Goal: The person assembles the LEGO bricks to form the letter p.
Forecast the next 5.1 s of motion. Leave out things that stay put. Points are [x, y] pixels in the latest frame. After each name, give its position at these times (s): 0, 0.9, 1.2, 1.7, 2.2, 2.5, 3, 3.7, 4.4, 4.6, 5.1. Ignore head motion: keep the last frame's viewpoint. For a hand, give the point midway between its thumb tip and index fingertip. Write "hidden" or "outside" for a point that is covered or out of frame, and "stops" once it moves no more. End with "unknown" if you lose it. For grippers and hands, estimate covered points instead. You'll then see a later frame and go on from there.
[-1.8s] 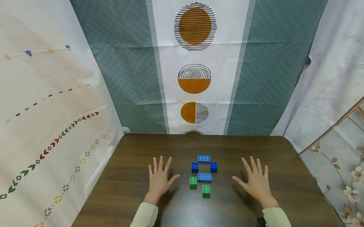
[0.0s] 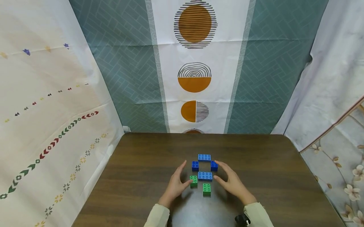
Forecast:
left hand: [188, 171] [192, 178] [192, 180] [192, 181] [192, 181] [192, 181] [192, 181] [191, 178] [195, 177] [198, 178] [199, 180]
right hand: [213, 170] [206, 182] [206, 185] [206, 188] [206, 188] [206, 188] [205, 185] stops

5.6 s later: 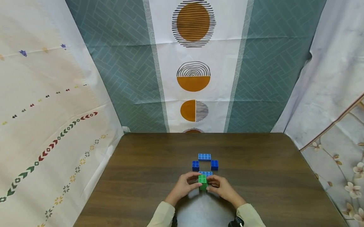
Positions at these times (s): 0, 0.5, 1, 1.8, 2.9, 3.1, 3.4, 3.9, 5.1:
right hand: [205, 184] [205, 184] [205, 184] [204, 184] [210, 176] [210, 175] [208, 174] [208, 175] [210, 177]

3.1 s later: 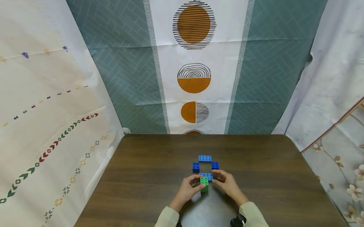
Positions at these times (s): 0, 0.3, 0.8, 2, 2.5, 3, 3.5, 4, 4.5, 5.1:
light blue long LEGO brick: [206, 176] [206, 176] [206, 176] [210, 177] [215, 176] [218, 174] [215, 175] [211, 179] [208, 180] [207, 180]
right hand: [210, 176] [209, 176] [208, 176] [211, 178] [217, 177] [220, 174] [217, 175] [213, 178] [211, 180] [209, 180]

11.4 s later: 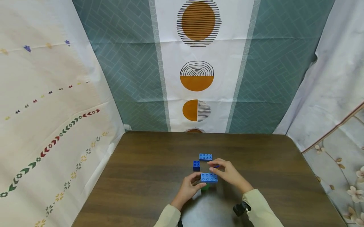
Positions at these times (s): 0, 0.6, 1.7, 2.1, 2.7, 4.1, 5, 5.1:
dark blue square LEGO brick: [197, 165] [197, 165] [197, 165] [197, 166] [198, 165] [208, 164] [207, 172] [207, 173]
right hand: [207, 167] [202, 161] [196, 164] [194, 165] [195, 163] [206, 162] [205, 172] [205, 172]

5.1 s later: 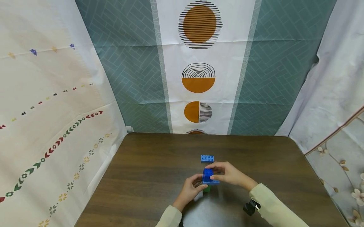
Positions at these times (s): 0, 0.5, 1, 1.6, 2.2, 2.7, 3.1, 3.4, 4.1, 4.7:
right hand: [206, 173] [206, 174] [206, 175] [205, 175] [204, 175] [204, 175] [205, 175] [205, 175] [205, 175] [216, 163]

